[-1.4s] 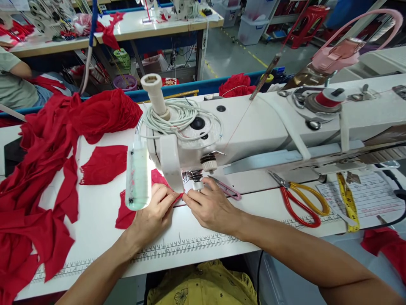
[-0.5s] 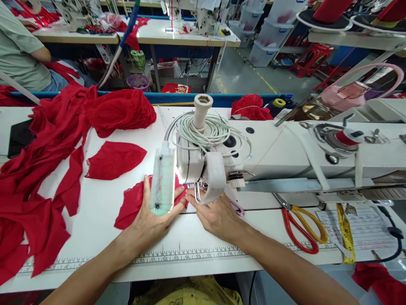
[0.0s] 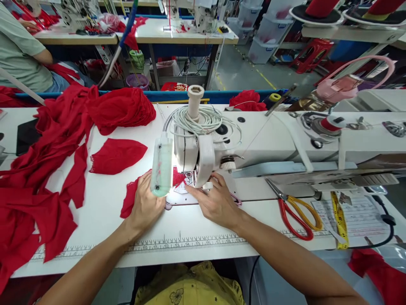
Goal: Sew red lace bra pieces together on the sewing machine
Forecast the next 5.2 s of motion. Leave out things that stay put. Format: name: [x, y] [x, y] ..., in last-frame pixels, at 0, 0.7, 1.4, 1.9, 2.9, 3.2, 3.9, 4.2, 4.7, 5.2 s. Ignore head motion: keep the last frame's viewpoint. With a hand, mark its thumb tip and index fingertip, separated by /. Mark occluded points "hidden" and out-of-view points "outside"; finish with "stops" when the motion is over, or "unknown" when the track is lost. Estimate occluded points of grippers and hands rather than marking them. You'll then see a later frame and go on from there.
left hand: [164, 183]/[170, 181] [166, 192]/[179, 194] [175, 192]/[181, 187] [170, 195]/[185, 192] [182, 195]/[186, 186] [182, 196]/[186, 184] unknown
right hand: [201, 191]/[186, 186] [202, 193]/[184, 184] [201, 193]/[184, 185] [203, 194]/[186, 187] [203, 196]/[188, 191] [204, 197]/[187, 191] [203, 195]/[187, 187] [200, 194]/[186, 185] [200, 195]/[186, 186] [200, 191]/[194, 195]

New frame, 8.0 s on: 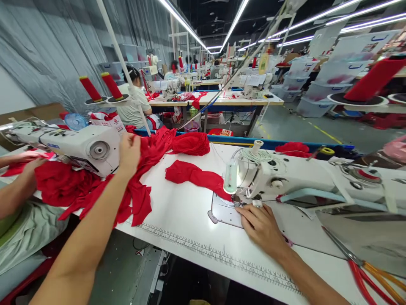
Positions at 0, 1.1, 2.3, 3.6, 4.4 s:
long red bra band piece: hidden [234, 255] [228, 214] [234, 210] [233, 204]
left hand: [138, 135]/[140, 137] [177, 211]/[171, 214] [229, 247]/[231, 222] [231, 224]/[235, 211] [223, 199]/[222, 203]
right hand: [246, 213]/[236, 210] outside [260, 232]/[244, 220] [239, 213]/[239, 208] [240, 206]/[240, 211]

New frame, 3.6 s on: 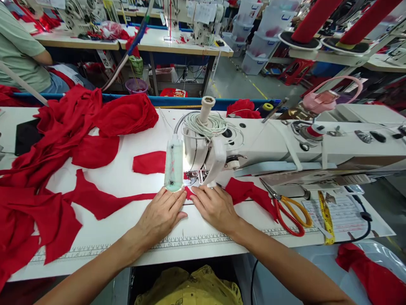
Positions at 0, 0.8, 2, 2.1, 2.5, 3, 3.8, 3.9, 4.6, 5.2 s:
left hand: [186, 210]/[189, 194] [174, 184]/[174, 188] [168, 188]/[170, 198] [169, 188]/[169, 198] [168, 186]/[167, 198] [165, 190]/[170, 197] stops
right hand: [193, 195]/[193, 188] [194, 186]/[194, 189] [201, 190]/[188, 182] stops

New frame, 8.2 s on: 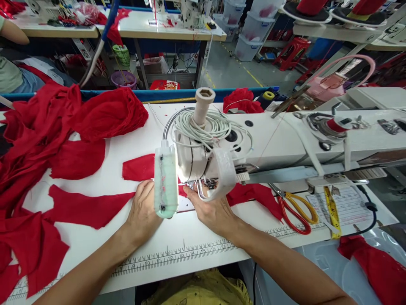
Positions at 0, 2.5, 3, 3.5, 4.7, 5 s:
red lace bra cup piece: [141, 168] hidden [135, 187] [136, 180] stops
right hand: [199, 194]/[184, 186] [196, 195]/[185, 191] [195, 196]/[189, 197] [196, 196]/[190, 198] [198, 200]/[189, 197] [202, 197]/[195, 202]

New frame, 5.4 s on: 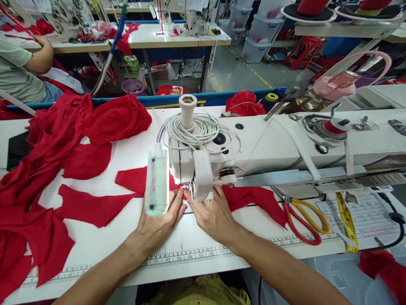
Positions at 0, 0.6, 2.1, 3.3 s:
red lace bra cup piece: [138, 180] [138, 180] [142, 168] [141, 167]
left hand: [182, 203]/[183, 189] [182, 203]/[183, 188] [166, 197]/[170, 198] [162, 207]/[177, 196]

